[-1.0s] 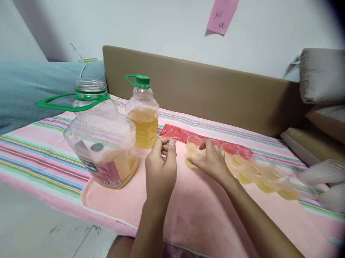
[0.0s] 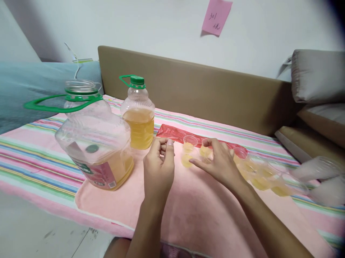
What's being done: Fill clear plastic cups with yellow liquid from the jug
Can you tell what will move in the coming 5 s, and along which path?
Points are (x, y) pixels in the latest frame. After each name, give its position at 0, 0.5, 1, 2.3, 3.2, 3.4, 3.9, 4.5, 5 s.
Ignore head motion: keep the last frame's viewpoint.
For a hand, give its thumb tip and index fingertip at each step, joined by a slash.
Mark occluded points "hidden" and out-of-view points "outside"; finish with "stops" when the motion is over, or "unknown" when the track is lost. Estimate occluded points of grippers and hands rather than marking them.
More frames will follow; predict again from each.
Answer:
stack of clear plastic cups: (329, 192) (329, 192) (329, 192) outside (235, 188) (228, 189) (225, 189) (230, 191) (235, 194)
left hand: (170, 142)/(174, 144) (176, 141)/(177, 163) (267, 214)/(259, 218) (267, 225)/(267, 219) (241, 201)/(219, 171) (242, 212)/(218, 174) (238, 201)/(217, 174) (240, 204)/(218, 175) (242, 205)/(221, 177)
right hand: (192, 157)/(204, 147) outside outside outside (247, 211)/(269, 187) (240, 211)/(258, 188) (231, 207)/(244, 185) (244, 225)/(258, 183) (256, 203)/(269, 171)

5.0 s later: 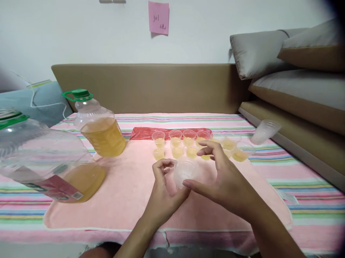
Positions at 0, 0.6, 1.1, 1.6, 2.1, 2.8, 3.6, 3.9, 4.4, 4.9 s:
stack of clear plastic cups: (187, 174) (182, 177) (183, 176) (182, 177) (179, 178) (182, 176) (180, 174) (172, 167) (179, 175) (180, 175)
empty clear plastic cup: hidden hidden hidden hidden (230, 149) (206, 176) (204, 175) (204, 175) hidden hidden
left hand: (188, 181)/(171, 164) (187, 190)/(170, 166) (187, 188)/(170, 166) (187, 187)/(171, 165) (190, 189)/(168, 164) (181, 194)/(168, 169) (184, 186)/(165, 164) (177, 182)/(158, 163) (182, 192)/(161, 164) (168, 190)/(160, 162)
right hand: (187, 176)/(200, 148) (181, 178)/(192, 152) (186, 176)/(194, 151) (186, 177)/(193, 152) (235, 161)/(274, 124) (206, 176)/(216, 152) (203, 179)/(213, 154) (203, 179)/(216, 151) (184, 192)/(195, 159) (189, 191)/(198, 160)

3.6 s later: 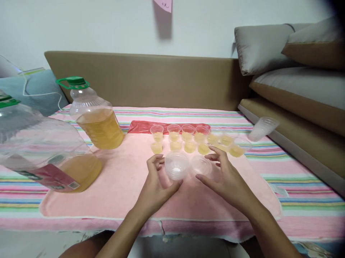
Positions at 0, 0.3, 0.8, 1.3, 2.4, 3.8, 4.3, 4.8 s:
stack of clear plastic cups: (177, 166) (169, 159) (176, 166) (177, 165) (293, 144) (283, 151) stops
left hand: (180, 178)/(162, 156) (174, 174)/(155, 155) (178, 183)/(158, 155) (164, 180)/(157, 154) (168, 163)/(173, 171) (168, 165)/(172, 169) (172, 168)/(174, 168) (171, 169)/(173, 169)
right hand: (199, 172)/(210, 148) (199, 171)/(214, 145) (181, 183)/(192, 151) (185, 182)/(196, 152) (280, 146)/(321, 150) (284, 156)/(323, 161) (195, 176)/(214, 157) (197, 170)/(213, 159)

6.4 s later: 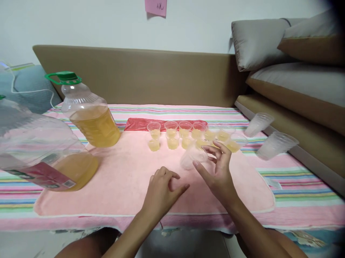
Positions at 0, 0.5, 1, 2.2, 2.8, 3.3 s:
empty clear plastic cup: (193, 158) (196, 157) (187, 165) (182, 168) stops
left hand: (186, 185)/(180, 179) (200, 200)/(197, 206) outside (174, 174)/(173, 189) (33, 160)/(15, 148) outside
right hand: (196, 162)/(214, 143) (199, 162)/(219, 142) (187, 169)/(199, 148) (188, 169)/(202, 147) (225, 160)/(216, 160) (223, 161)/(216, 161)

